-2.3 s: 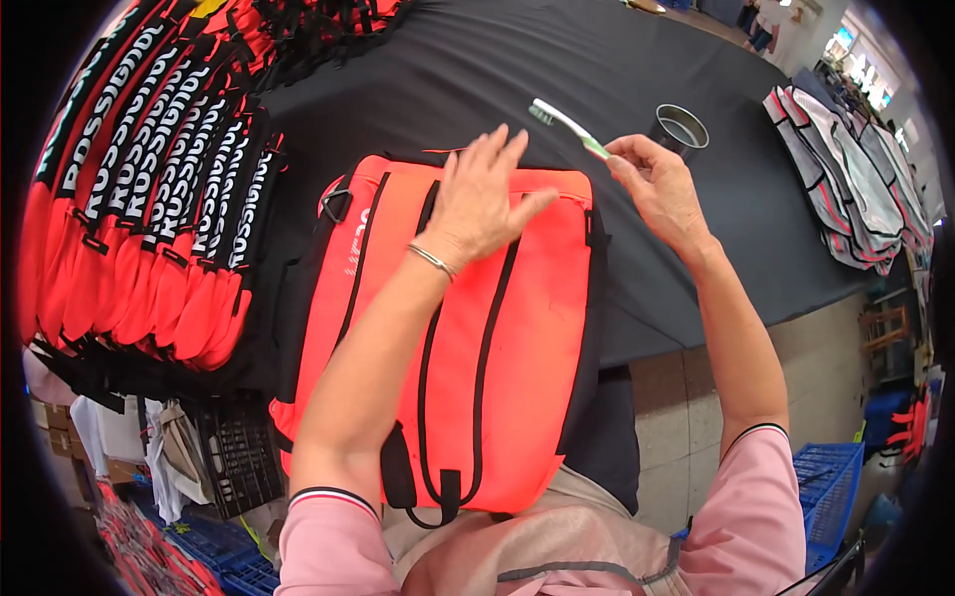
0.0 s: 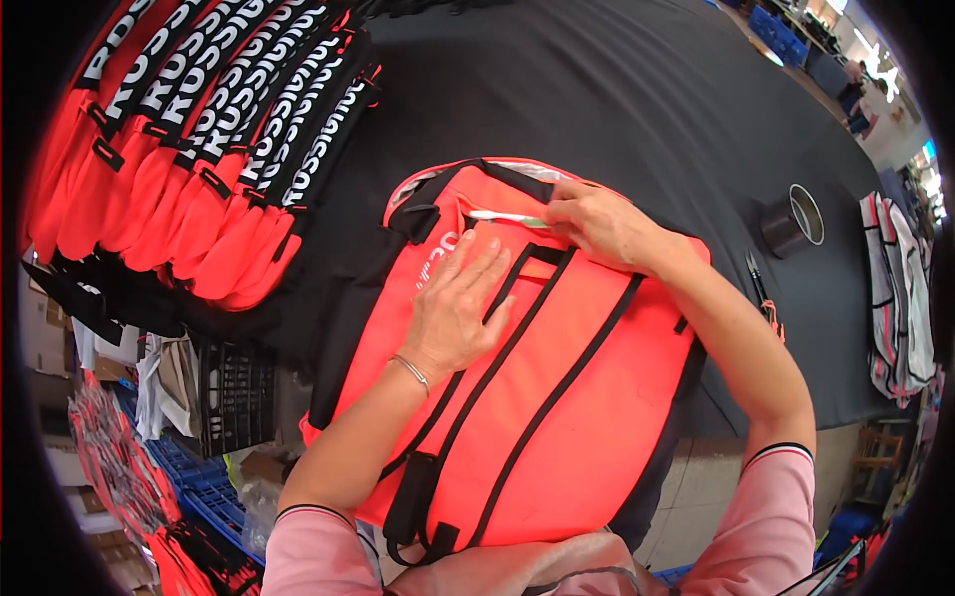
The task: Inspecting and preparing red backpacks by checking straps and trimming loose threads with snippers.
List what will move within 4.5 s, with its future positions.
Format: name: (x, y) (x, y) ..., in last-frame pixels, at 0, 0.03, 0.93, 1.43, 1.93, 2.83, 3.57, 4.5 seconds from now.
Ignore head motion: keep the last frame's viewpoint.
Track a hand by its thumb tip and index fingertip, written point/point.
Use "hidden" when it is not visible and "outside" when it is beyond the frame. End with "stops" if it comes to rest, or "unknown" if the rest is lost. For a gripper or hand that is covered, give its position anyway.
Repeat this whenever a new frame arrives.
red backpack with black trim: (515, 365) (513, 363) (514, 355) (520, 364) (510, 346) (501, 380) (173, 336) (397, 312)
green and white toothbrush: (525, 221) (520, 218) (585, 236) (659, 248) (801, 326) (819, 339) stops
left hand: (503, 296)/(504, 252) (504, 296)/(506, 251) (500, 298)/(502, 254) (501, 294)/(500, 253) (466, 278)/(465, 238) (356, 292)/(340, 300) (72, 343)/(104, 341) (130, 281)/(143, 246)
right hand: (564, 229)/(558, 224) (557, 227)/(551, 221) (629, 243)/(632, 240) (695, 255)/(695, 251) (801, 361)/(802, 350) (644, 358)/(660, 370) (504, 198)/(545, 129) (720, 369)/(685, 320)

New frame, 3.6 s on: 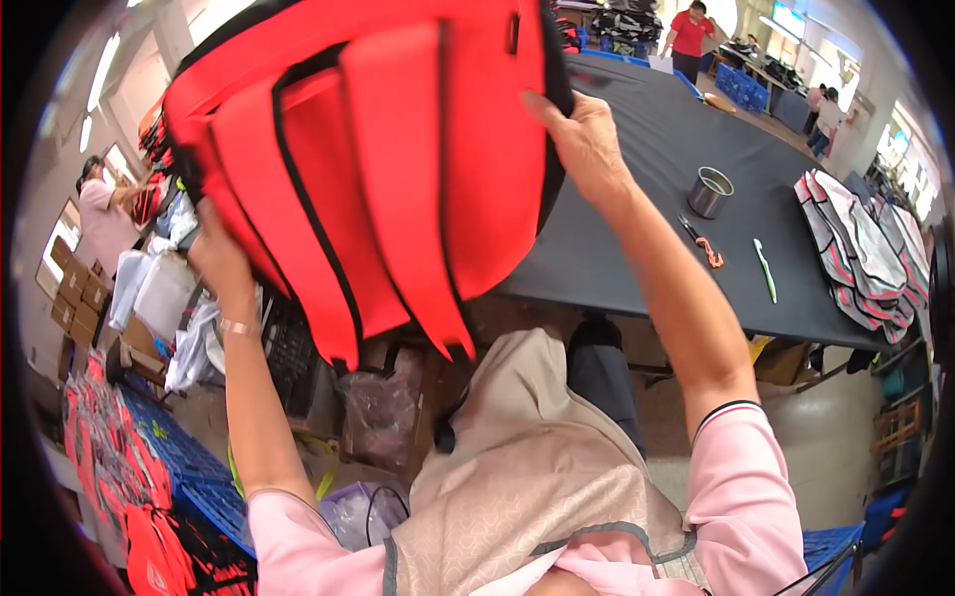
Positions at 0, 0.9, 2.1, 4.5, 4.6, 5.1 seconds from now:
red backpack with black trim: (366, 171) (471, 198) (495, 283) hidden hidden hidden
left hand: (199, 208)/(218, 231) (266, 195)/(276, 182) (398, 371)/(410, 363) (431, 47)/(444, 56) (451, 82)/(464, 89) (510, 270)/(519, 268)
right hand: (522, 96)/(527, 101) (594, 155)/(587, 162) (590, 293)/(624, 269) (356, 23)/(371, 2) (362, 74)/(372, 50) (808, 263)/(802, 260)

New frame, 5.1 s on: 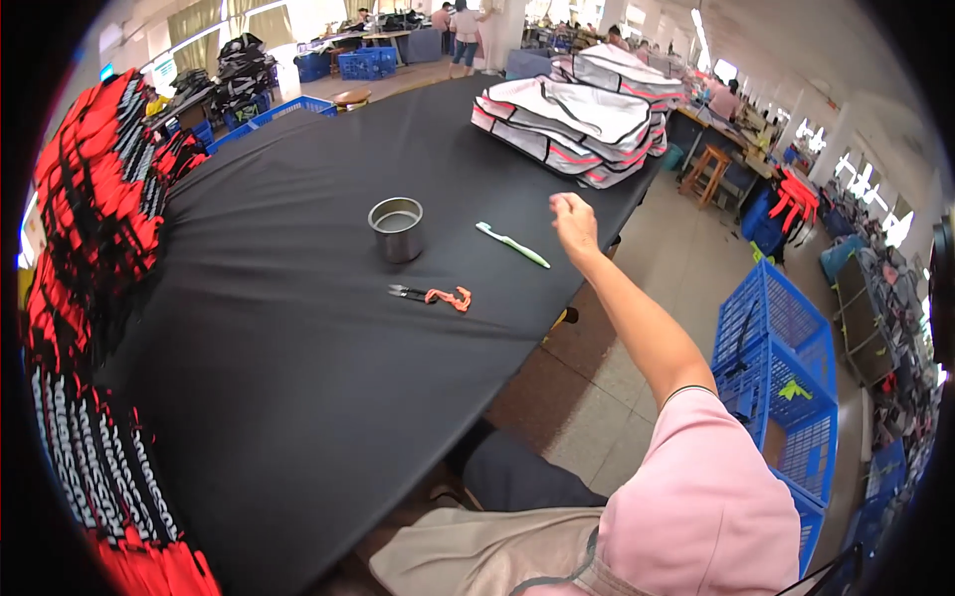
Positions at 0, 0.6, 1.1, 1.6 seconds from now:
grey-white inside-out backpack: (575, 109) (575, 109) (545, 111) (527, 47)
left hand: (332, 545)/(333, 528) (367, 457)/(377, 460) (375, 450)/(386, 460) (388, 438)/(393, 447)
right hand: (560, 200)/(551, 200) (615, 152)/(613, 131) (590, 89)/(600, 94) outside

